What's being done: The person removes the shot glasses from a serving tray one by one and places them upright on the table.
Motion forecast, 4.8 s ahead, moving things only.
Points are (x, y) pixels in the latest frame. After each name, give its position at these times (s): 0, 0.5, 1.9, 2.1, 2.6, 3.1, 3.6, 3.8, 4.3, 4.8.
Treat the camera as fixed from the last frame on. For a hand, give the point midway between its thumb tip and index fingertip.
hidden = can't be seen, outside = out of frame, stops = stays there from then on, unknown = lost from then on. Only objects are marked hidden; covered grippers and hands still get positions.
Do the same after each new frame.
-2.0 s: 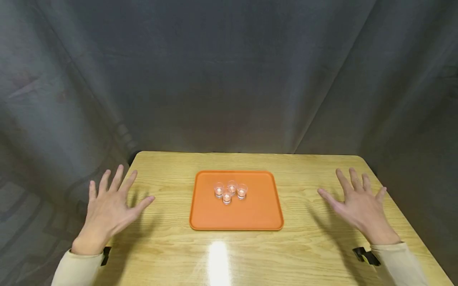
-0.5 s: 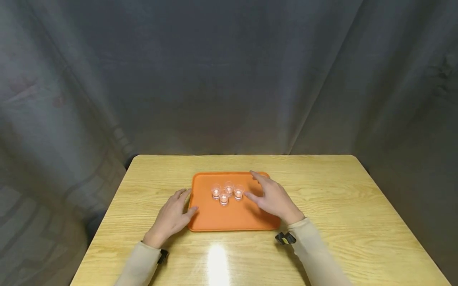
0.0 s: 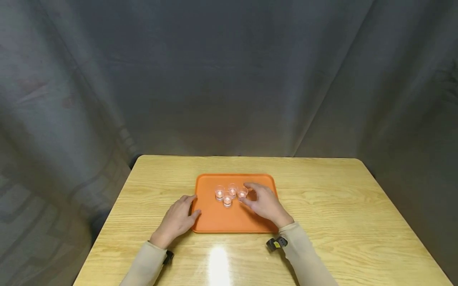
clear shot glass: (243, 194) (242, 194) (257, 192) (265, 190) (280, 189) (293, 190) (306, 193) (310, 193) (311, 198) (311, 199)
right hand: (244, 193) (243, 193) (258, 192) (266, 190) (283, 188) (297, 187) (310, 191) (314, 193) (317, 197) (316, 199)

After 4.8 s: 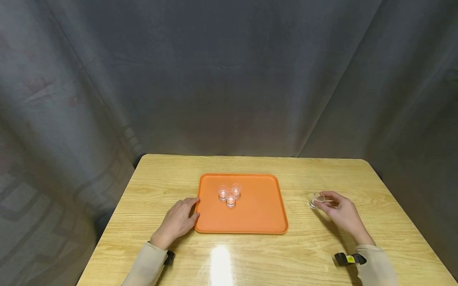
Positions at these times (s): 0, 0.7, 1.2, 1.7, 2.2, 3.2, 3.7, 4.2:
right hand: (321, 200) (321, 200) (323, 197) (325, 191) (316, 187) (283, 193) (266, 194) (251, 194)

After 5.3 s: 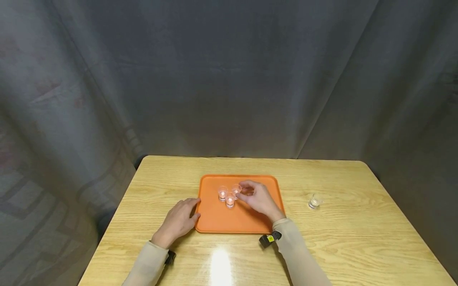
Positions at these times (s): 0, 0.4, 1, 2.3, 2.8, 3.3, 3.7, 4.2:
clear shot glass: (236, 191) (236, 191) (236, 191) (244, 193) (252, 195) (260, 194) (269, 193) (282, 189)
right hand: (239, 192) (238, 192) (238, 192) (245, 193) (253, 193) (262, 193) (272, 191) (286, 187)

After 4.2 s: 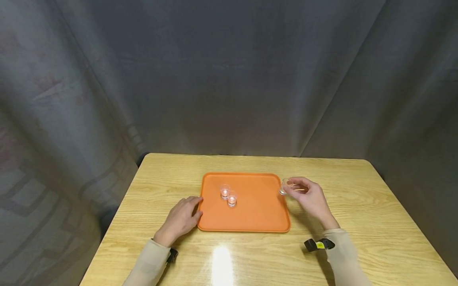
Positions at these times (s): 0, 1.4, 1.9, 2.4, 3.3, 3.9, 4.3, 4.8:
clear shot glass: (285, 188) (326, 188) (333, 191) (329, 198) stops
right hand: (289, 186) (336, 187) (343, 191) (337, 198) (336, 200) (342, 197) (345, 192) (335, 191)

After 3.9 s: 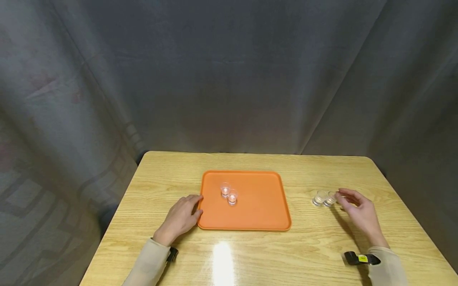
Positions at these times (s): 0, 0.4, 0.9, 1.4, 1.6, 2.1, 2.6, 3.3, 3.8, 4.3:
right hand: (343, 195) (346, 191) (336, 189) (323, 192) (316, 194) (293, 196) (271, 198) (247, 198) (238, 198) (233, 198)

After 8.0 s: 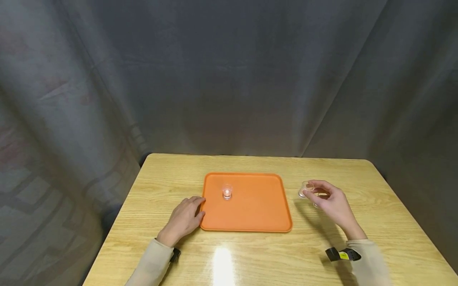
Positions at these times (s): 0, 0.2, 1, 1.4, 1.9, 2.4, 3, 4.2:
clear shot glass: (304, 190) (308, 190) (344, 186) (348, 193) (344, 201) (342, 201) (341, 201) hidden
right hand: (309, 189) (314, 189) (354, 186) (358, 192) (352, 200) (348, 200) (350, 202) (330, 188)

